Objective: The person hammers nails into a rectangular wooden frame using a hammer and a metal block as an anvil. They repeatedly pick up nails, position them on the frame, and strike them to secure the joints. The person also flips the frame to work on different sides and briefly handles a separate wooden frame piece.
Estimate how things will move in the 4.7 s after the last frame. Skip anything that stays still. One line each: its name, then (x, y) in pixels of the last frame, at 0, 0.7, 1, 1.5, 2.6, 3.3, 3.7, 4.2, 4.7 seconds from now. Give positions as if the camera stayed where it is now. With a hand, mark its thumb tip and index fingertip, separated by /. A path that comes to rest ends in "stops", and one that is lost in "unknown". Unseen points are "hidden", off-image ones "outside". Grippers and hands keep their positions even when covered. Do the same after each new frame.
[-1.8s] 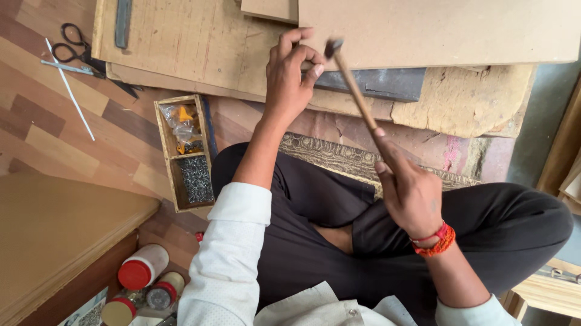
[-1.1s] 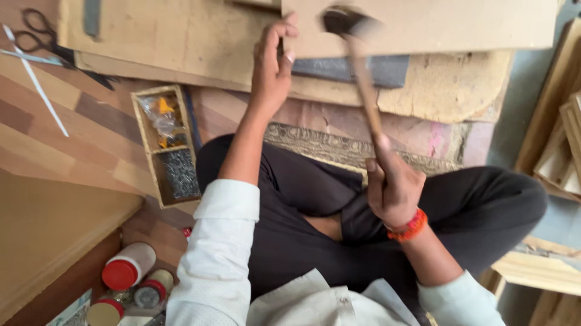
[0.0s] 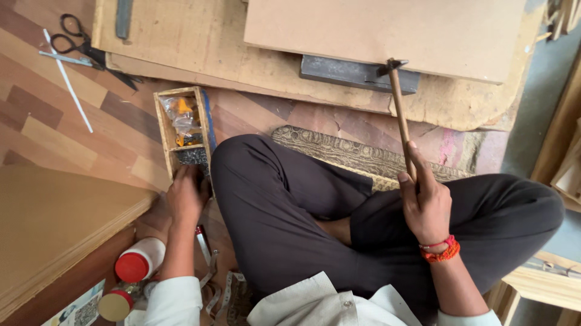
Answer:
wooden-handled hammer: (401, 120) (407, 127) (406, 125) (414, 114) (481, 105) (469, 96) (470, 97) (469, 95) (425, 105)
left hand: (204, 180)/(199, 173) (201, 172)/(197, 172) (192, 157)/(189, 157) (362, 54)/(364, 54) (380, 162)/(375, 162) (369, 160)/(379, 146) (377, 154)/(375, 156) (374, 145)/(391, 140) (388, 60)/(385, 56)
right hand: (403, 174)/(413, 144) (410, 180)/(421, 151) (409, 179)/(421, 150) (414, 173)/(429, 143) (456, 163)/(482, 136) (448, 155)/(477, 127) (441, 156)/(477, 129) (445, 156)/(474, 129) (425, 165)/(441, 134)

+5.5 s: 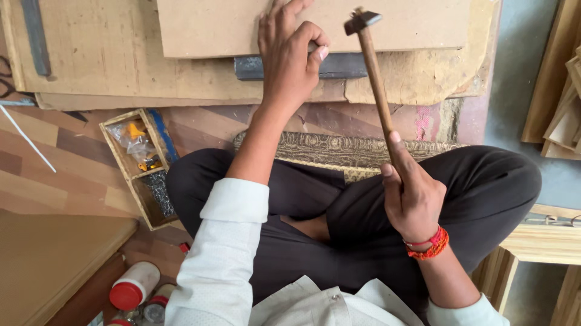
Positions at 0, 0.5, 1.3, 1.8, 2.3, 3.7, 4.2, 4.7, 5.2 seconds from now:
wooden-handled hammer: (379, 92) (379, 98) (332, 91) (363, 79) (348, 82) (339, 112) (337, 113) (328, 95) (338, 91)
rectangular tan wooden board: (316, 24) (311, 23) (278, 25) (275, 28) (274, 25) (325, 25) (325, 25) (330, 23) (330, 23)
left hand: (325, 49)/(319, 48) (229, 53)/(193, 49) (231, 38)/(209, 26) (230, 39)/(205, 24) (231, 42)/(202, 21) (167, 195)/(164, 193) (256, 59)/(252, 56) (293, 49)/(285, 45) (282, 39)/(279, 38)
right hand: (386, 161)/(395, 130) (385, 161)/(395, 132) (348, 156)/(353, 125) (361, 144)/(370, 117) (357, 151)/(358, 124) (350, 170)/(356, 137) (350, 171)/(356, 139) (355, 161)/(354, 128) (357, 157)/(361, 126)

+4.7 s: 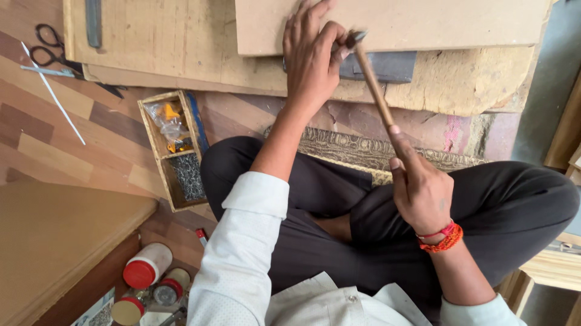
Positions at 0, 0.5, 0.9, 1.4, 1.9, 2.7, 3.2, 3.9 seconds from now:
wooden-handled hammer: (377, 95) (392, 91) (364, 96) (439, 96) (386, 84) (542, 86) (478, 84) (395, 100)
rectangular tan wooden board: (390, 24) (389, 25) (391, 24) (389, 25) (391, 18) (361, 9) (313, 7) (308, 7)
left hand: (344, 47)/(339, 42) (336, 36)/(333, 35) (324, 48)/(322, 43) (308, 45)/(317, 34) (309, 50)/(312, 19) (191, 177)/(189, 173) (198, 177)/(197, 174) (239, 103)/(239, 89)
right hand: (394, 162)/(399, 129) (401, 158)/(411, 127) (383, 159)/(385, 129) (414, 159)/(444, 132) (391, 155)/(401, 127) (536, 141)/(553, 106) (478, 144)/(490, 106) (406, 160)/(414, 128)

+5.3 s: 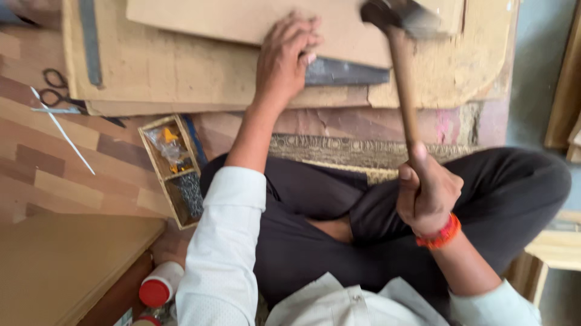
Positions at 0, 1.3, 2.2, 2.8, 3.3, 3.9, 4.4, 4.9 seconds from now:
wooden-handled hammer: (406, 92) (359, 217) (359, 217) (359, 217) (359, 217) (354, 214) (391, 100) (403, 97)
rectangular tan wooden board: (272, 22) (361, 23) outside outside outside (245, 2) (243, 16) (244, 11)
left hand: (313, 56)/(316, 45) outside (183, 181)/(179, 179) (198, 192)/(196, 190) (208, 126)/(210, 111) (343, 65)/(340, 59) (347, 66)/(341, 61) (326, 57)/(339, 41)
right hand: (408, 150)/(419, 128) outside outside (368, 75)/(371, 60) (361, 69)/(363, 61) (345, 229)/(347, 178) (407, 168)/(412, 137) (408, 169)/(420, 142)

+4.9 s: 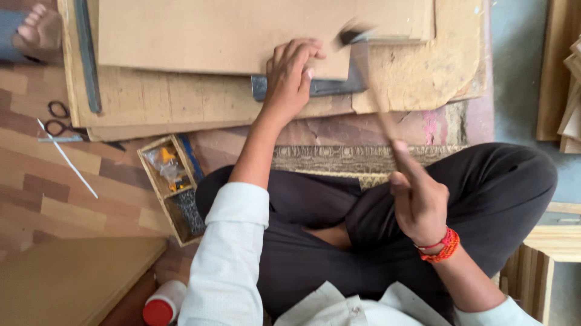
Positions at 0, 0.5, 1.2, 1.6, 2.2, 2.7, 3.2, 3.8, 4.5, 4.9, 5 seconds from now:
wooden-handled hammer: (379, 101) (362, 116) (374, 115) (361, 118) (359, 113) (325, 110) (300, 102) (305, 107) (367, 121) (370, 121) (368, 127)
rectangular tan wooden board: (227, 34) (224, 36) outside outside (357, 12) (357, 12) (358, 16) (357, 16) (328, 24) (336, 31) (336, 31)
left hand: (306, 70)/(317, 54) (308, 72)/(319, 48) (162, 67)/(158, 55) (223, 110)/(208, 91) (198, 205)/(197, 202) (222, 113)/(220, 104) (269, 75)/(262, 73) (250, 75)/(248, 52) (205, 112)/(184, 92) (201, 208)/(199, 202) (201, 208)/(199, 203)
right hand: (393, 170)/(399, 143) (383, 176)/(380, 143) (389, 168)/(393, 136) (383, 171)/(383, 140) (379, 165)/(379, 136) (353, 164)/(350, 133) (340, 156)/(334, 130) (344, 157)/(334, 136) (383, 176)/(385, 147) (390, 178)/(392, 149) (388, 181)/(389, 152)

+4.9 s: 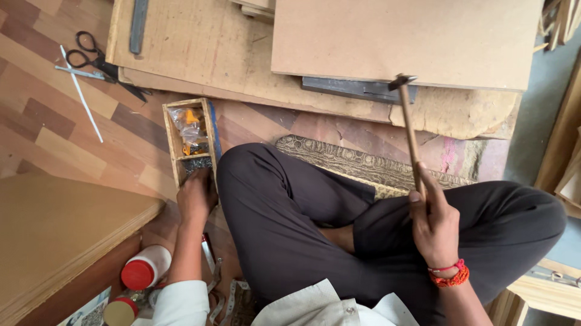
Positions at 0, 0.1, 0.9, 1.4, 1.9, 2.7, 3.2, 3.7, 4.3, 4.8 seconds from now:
wooden-handled hammer: (410, 134) (408, 138) (398, 116) (403, 97) (381, 113) (529, 124) (482, 112) (416, 115) (409, 115) (450, 115)
rectangular tan wooden board: (404, 40) (404, 40) (404, 40) (402, 43) (400, 41) (383, 43) (363, 43) (372, 42) stops
left hand: (209, 179)/(209, 173) (210, 180)/(209, 175) (331, 72)/(329, 68) (351, 69)/(348, 66) (327, 67)/(342, 51) (206, 174)/(202, 170) (200, 169)/(198, 167) (194, 162)/(192, 159) (368, 69)/(369, 65) (362, 67)/(366, 46)
right hand: (415, 192)/(424, 165) (413, 195)/(421, 167) (406, 177)/(415, 150) (412, 169)/(420, 144) (401, 173)/(403, 148) (534, 175)/(548, 145) (481, 180)/(494, 152) (426, 173)/(435, 145) (419, 176)/(427, 148) (429, 173)/(442, 149)

